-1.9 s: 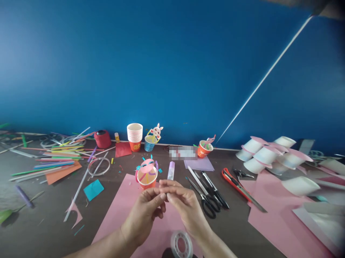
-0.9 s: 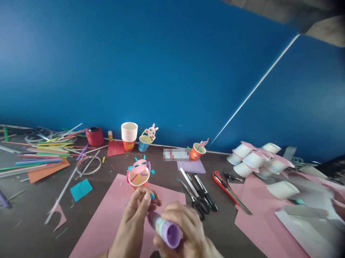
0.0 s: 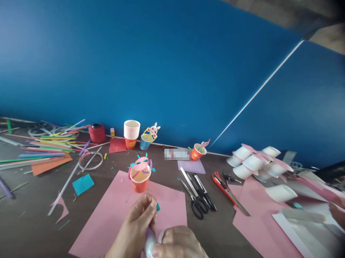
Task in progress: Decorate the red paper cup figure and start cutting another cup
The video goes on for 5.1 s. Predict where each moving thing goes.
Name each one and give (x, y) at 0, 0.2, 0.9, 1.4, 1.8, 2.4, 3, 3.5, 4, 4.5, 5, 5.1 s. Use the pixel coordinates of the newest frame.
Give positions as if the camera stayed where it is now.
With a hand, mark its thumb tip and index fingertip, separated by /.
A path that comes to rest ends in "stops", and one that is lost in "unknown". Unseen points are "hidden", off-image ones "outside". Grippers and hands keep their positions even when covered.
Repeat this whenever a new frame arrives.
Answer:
small blue paper cutout: (158, 207) (155, 207) (153, 203) (154, 206) hidden hidden (154, 204) (151, 205) (152, 204) (151, 205) (151, 204) (149, 201)
purple glue stick: (150, 245) (217, 238) (177, 204) (171, 207) (165, 210) (166, 207) (165, 202) (160, 205) (161, 203) (165, 201) (165, 195) (169, 199)
purple glue stick cap: (149, 234) (143, 236) (141, 230) (140, 230) (142, 231) (137, 233) (136, 228) (139, 227) (138, 227) (139, 227) (139, 225) (137, 222)
left hand: (156, 199)/(152, 208) (151, 198)/(150, 210) (153, 201)/(153, 209) (153, 203)/(151, 211) (155, 205)/(154, 211) (149, 202)/(154, 205) (148, 201)/(152, 203) (151, 203)/(153, 206) (152, 203)/(153, 207) (151, 204)/(150, 210) (151, 203)/(150, 210) (149, 200)/(149, 206)

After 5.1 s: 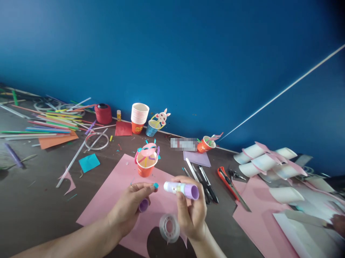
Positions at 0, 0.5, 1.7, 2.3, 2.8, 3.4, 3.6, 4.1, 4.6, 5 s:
small blue paper cutout: (156, 186) hidden (151, 182) (156, 185) (162, 208) (161, 210) (160, 195) (161, 147) (159, 146) (160, 144)
purple glue stick: (181, 189) (173, 195) (158, 220) (176, 175) (186, 173) stops
purple glue stick cap: (144, 205) (146, 209) (144, 205) (175, 165) (185, 168) stops
left hand: (156, 185)/(155, 191) (159, 189)/(158, 195) (151, 186)/(149, 188) (154, 186)/(156, 185) (146, 197)/(164, 204) (147, 199)/(165, 205) (145, 191)/(155, 180) (153, 148)/(153, 125) (157, 147)/(164, 128) (158, 145)/(168, 128)
right hand: (178, 194)/(178, 182) (171, 201)/(172, 185) (157, 229)/(154, 213) (182, 184)/(172, 173) (165, 202)/(164, 205) (161, 210)/(162, 210) (162, 191)/(164, 191) (163, 149)/(162, 152) stops

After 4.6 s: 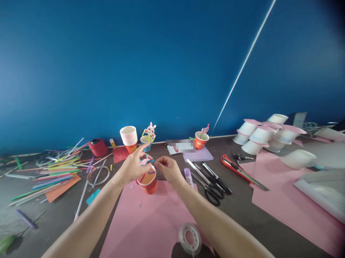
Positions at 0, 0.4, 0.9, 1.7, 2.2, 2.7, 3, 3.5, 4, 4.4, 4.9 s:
red paper cup with pink animal figure: (148, 181) (149, 180) (150, 180) (150, 179) (150, 178) (150, 178) (149, 175) (153, 147) (159, 149) (161, 151) (168, 149)
right hand: (155, 162)/(156, 165) (155, 161)/(157, 164) (157, 161)/(157, 163) (156, 161)/(155, 161) (156, 162)/(155, 161) (161, 169)/(155, 158) (160, 171)/(155, 156) (160, 162)/(163, 149) (160, 164)/(162, 152) (163, 164)/(167, 152) (166, 160)/(170, 150)

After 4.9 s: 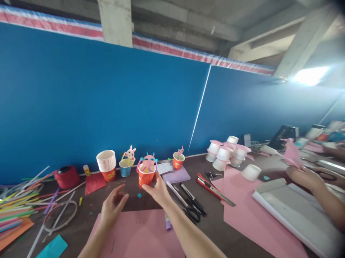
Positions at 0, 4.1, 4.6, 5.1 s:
red paper cup with pink animal figure: (147, 173) hidden hidden (138, 165)
left hand: (127, 195)/(124, 185) (128, 172)/(128, 169) (130, 172)/(129, 165) (127, 173)/(128, 165)

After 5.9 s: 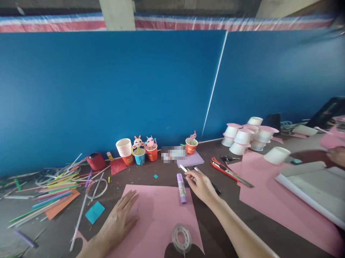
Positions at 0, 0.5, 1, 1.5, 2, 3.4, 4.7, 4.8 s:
purple glue stick: (182, 190) (182, 190) (182, 190) (175, 176) (165, 195) (187, 165) (175, 172) (175, 172)
purple glue stick cap: (180, 178) (180, 178) (180, 178) (169, 170) (155, 195) (182, 162) (167, 171) (167, 171)
clear tape roll: (182, 238) (182, 238) (182, 238) (182, 238) (182, 238) (182, 238) (178, 214) (180, 210)
left hand: (135, 216)/(138, 196) (136, 213)/(137, 195) (140, 208)/(137, 189) (141, 209)/(136, 190) (156, 178)/(165, 178) (152, 183)/(150, 174) (119, 210)/(119, 207) (121, 206)/(122, 206)
right hand: (190, 177)/(185, 175) (189, 173)/(184, 171) (197, 168)/(195, 166) (181, 186)/(179, 172) (176, 208)/(166, 196) (195, 168)/(194, 169) (180, 221)/(168, 200) (183, 215)/(174, 201)

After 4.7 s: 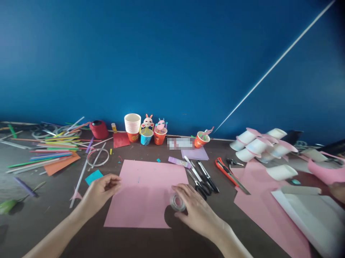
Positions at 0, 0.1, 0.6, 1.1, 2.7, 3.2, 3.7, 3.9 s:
clear tape roll: (178, 201) (180, 198) (209, 206) (222, 215) (221, 212) stops
left hand: (121, 186)/(121, 182) (124, 182)/(124, 182) (125, 176)/(126, 172) (127, 187)/(127, 189) outside/(67, 239) outside/(66, 217) (74, 198)/(74, 185) (95, 206)/(98, 181)
right hand: (179, 209)/(172, 188) (183, 204)/(177, 190) (207, 207)/(207, 195) (220, 216)/(219, 206) (172, 195)/(171, 179) stops

